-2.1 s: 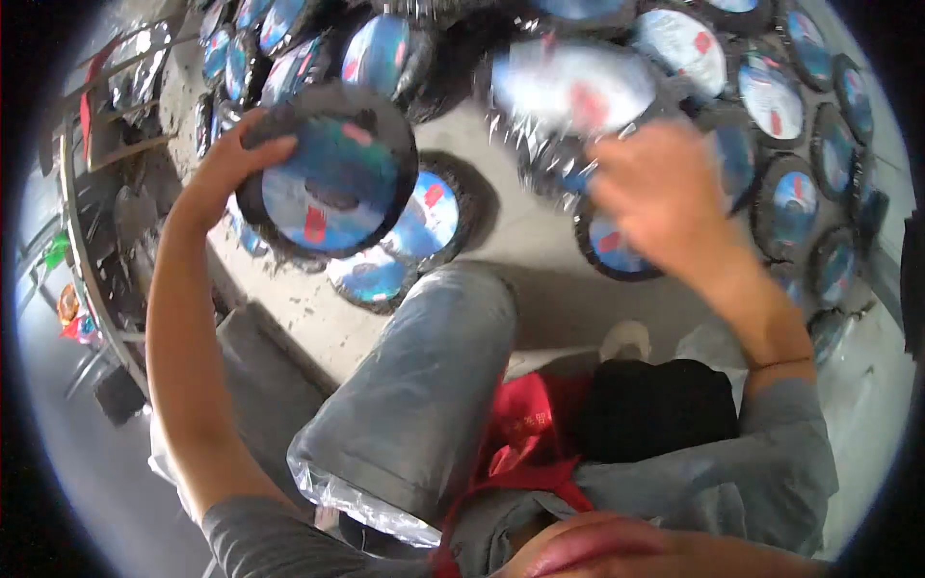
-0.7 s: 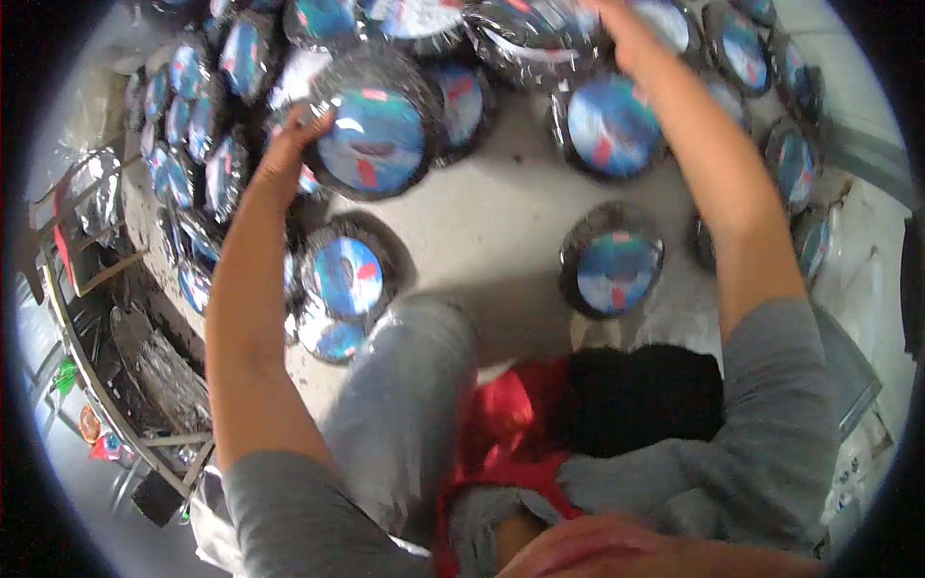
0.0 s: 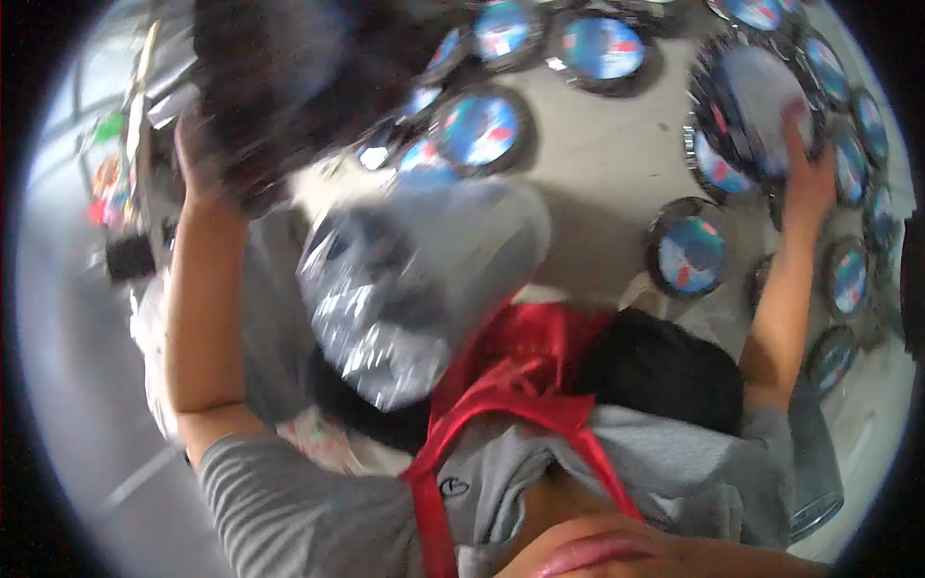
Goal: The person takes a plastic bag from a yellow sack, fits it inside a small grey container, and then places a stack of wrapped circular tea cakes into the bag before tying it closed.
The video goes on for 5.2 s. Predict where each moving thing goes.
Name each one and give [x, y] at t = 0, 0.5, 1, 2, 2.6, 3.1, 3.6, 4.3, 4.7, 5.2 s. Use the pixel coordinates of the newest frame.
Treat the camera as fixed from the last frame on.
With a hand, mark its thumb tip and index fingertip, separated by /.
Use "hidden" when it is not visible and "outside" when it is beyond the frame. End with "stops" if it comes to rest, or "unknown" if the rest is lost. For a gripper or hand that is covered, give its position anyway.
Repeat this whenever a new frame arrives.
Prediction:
wrapped round tea cake: [303, 79] [380, 298] [324, 350] hidden hidden hidden hidden hidden hidden hidden
wrapped round tea cake: [754, 104] [813, 299] [369, 289] [356, 290] [409, 266] hidden hidden hidden hidden hidden
wrapped round tea cake: [688, 249] [688, 249] [688, 249] [688, 249] [688, 249] [684, 250] [708, 139] [780, 85] [731, 150] hidden
wrapped round tea cake: hidden hidden hidden hidden [455, 72] [455, 72] [589, 52] outside outside [364, 315]
wrapped round tea cake: hidden hidden hidden hidden outside outside outside [596, 16] [558, 33] [488, 247]
wrapped round tea cake: hidden hidden hidden hidden [724, 143] [724, 143] [724, 143] [759, 94] [713, 155] [296, 372]
left hand: [230, 56]/[280, 47] [314, 290]/[281, 238] [377, 393]/[375, 370] [348, 317]/[319, 284] [428, 285]/[409, 244] [567, 94]/[556, 95] [573, 66]/[522, 55] outside outside [320, 313]/[291, 274]

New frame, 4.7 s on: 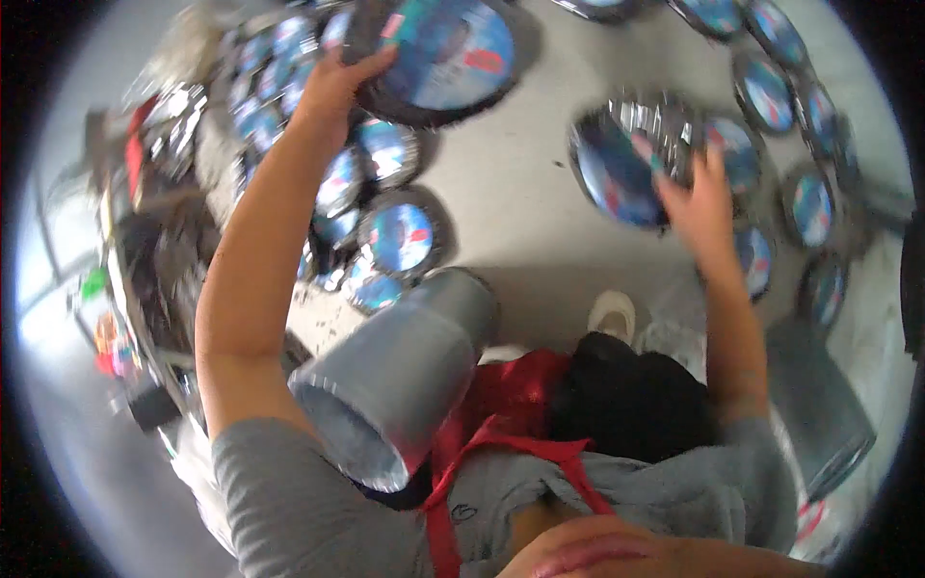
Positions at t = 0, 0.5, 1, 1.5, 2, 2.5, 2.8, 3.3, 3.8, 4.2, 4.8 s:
clear plastic bag: [351, 426] [351, 426] [351, 426] [351, 426] [351, 426] [351, 426] [340, 423] outside [352, 507] [349, 521] [351, 556]
wrapped round tea cake: [636, 159] outside [316, 447] [352, 429] [357, 421] [359, 398] [351, 397] [443, 431] stops
wrapped round tea cake: [438, 51] [341, 432] [340, 452] hidden hidden hidden hidden hidden hidden hidden hidden
wrapped round tea cake: [448, 94] [446, 323] hidden hidden hidden hidden hidden hidden hidden hidden hidden
wrapped round tea cake: [614, 176] [281, 510] [371, 442] hidden hidden hidden hidden hidden hidden hidden hidden
left hand: [395, 50]/[386, 43] [312, 434]/[282, 409] [320, 424]/[303, 409] [345, 437]/[319, 401] [305, 434]/[285, 410] [386, 429]/[355, 400] [380, 428]/[357, 402] [444, 452]/[431, 428] [388, 488]/[372, 460] [405, 443]/[402, 418] [382, 502]/[295, 482]

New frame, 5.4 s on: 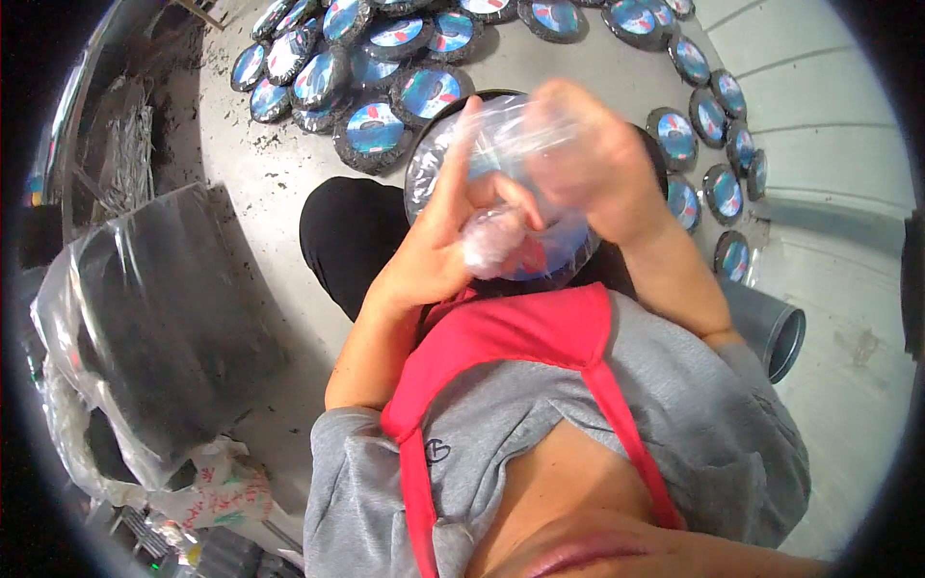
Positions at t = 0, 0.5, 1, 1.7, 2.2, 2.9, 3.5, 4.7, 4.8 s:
clear plastic bag: [506, 181] [451, 221] [463, 243] [465, 261] [508, 274] [506, 279] [479, 282] [465, 248] [460, 234]
left hand: [524, 222]/[500, 127] [449, 257]/[461, 233] [513, 372]/[529, 327] [526, 338]/[583, 316] [450, 276]/[454, 251] [516, 264]/[515, 227] [482, 226]/[486, 259] [401, 289]/[414, 304] [399, 281]/[418, 290]
right hand: [541, 153]/[530, 159] [467, 300]/[439, 243] [454, 262]/[441, 246] [514, 339]/[473, 318] [492, 221]/[488, 272] [532, 246]/[510, 250] [497, 220]/[514, 219] [450, 319]/[446, 294] [441, 320]/[438, 296]

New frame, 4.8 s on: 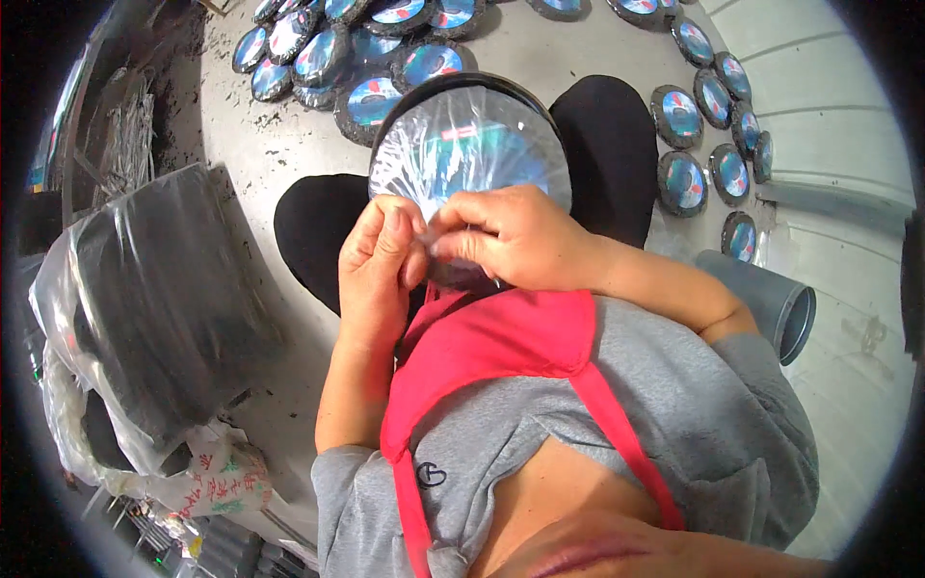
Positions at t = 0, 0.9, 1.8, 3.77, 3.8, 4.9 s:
clear plastic bag: [465, 166] [492, 188] [480, 186] [448, 100] [438, 106] [358, 83]
left hand: [398, 216]/[418, 228] [409, 218]/[430, 175] [434, 229]/[435, 201] [269, 167]/[262, 138] [276, 173]/[272, 142] unknown
right hand: [442, 260]/[439, 237] [457, 253]/[456, 249] [478, 262]/[456, 211] outside outside [683, 49]/[661, 32]

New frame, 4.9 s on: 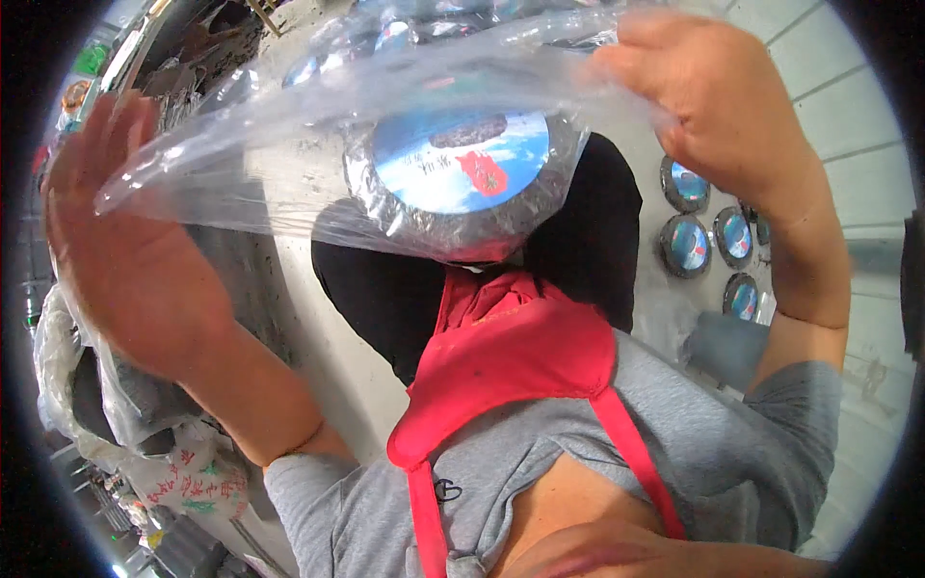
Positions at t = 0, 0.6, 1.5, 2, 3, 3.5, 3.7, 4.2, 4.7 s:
clear plastic bag: [419, 123] [559, 154] [525, 247] [613, 226] [473, 233] [471, 178] [435, 226] [459, 179] [459, 179]
wrapped round tea cake: [462, 152] [471, 149] [483, 145] [700, 178] [633, 225] stops
wrapped round tea cake: hidden hidden hidden [733, 261] [693, 216] [527, 170] [453, 195] [469, 194] [469, 194]
left hand: [70, 222]/[72, 160] [482, 114]/[480, 103] [445, 220]/[459, 115] [634, 283]/[675, 278] [402, 199]/[393, 190] [372, 116]/[390, 110] [358, 116]/[373, 109] [494, 358]/[505, 341] [516, 340]/[515, 320]
right hand: [651, 108]/[637, 96] [651, 216]/[647, 199] [645, 242]/[634, 227] [731, 220]/[719, 193] [712, 232]/[709, 231] [583, 183]/[588, 133] [476, 166]/[482, 137] [517, 319]/[516, 294] [515, 302]/[519, 293]

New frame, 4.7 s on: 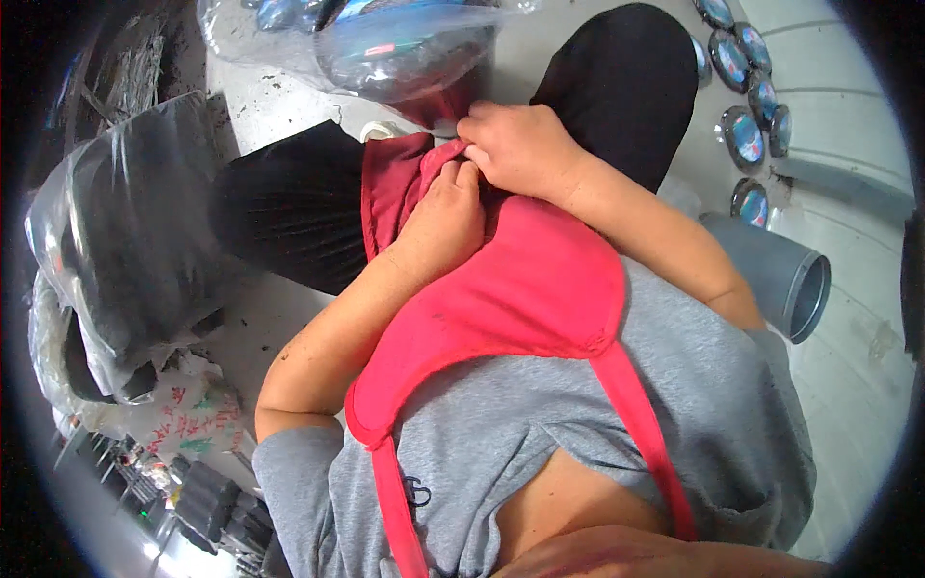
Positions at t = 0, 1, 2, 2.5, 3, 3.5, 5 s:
wrapped round tea cake: [628, 96] [628, 96] [624, 95] [633, 78] [633, 78] [633, 78] [592, 101]
small flat metal blade: hidden hidden hidden hidden [479, 153] [655, 91] [624, 95]
left hand: [476, 199]/[474, 174] [436, 211]/[441, 192] [450, 198]/[456, 181] [444, 265]/[453, 234] [472, 159]/[471, 163] [621, 66]/[617, 76] [625, 68]/[620, 60]
right hand: [469, 147]/[475, 138] [596, 91]/[599, 87] [640, 110]/[649, 120] [687, 59]/[689, 52] [498, 160]/[502, 156] [685, 76]/[732, 57] [638, 91]/[632, 92]

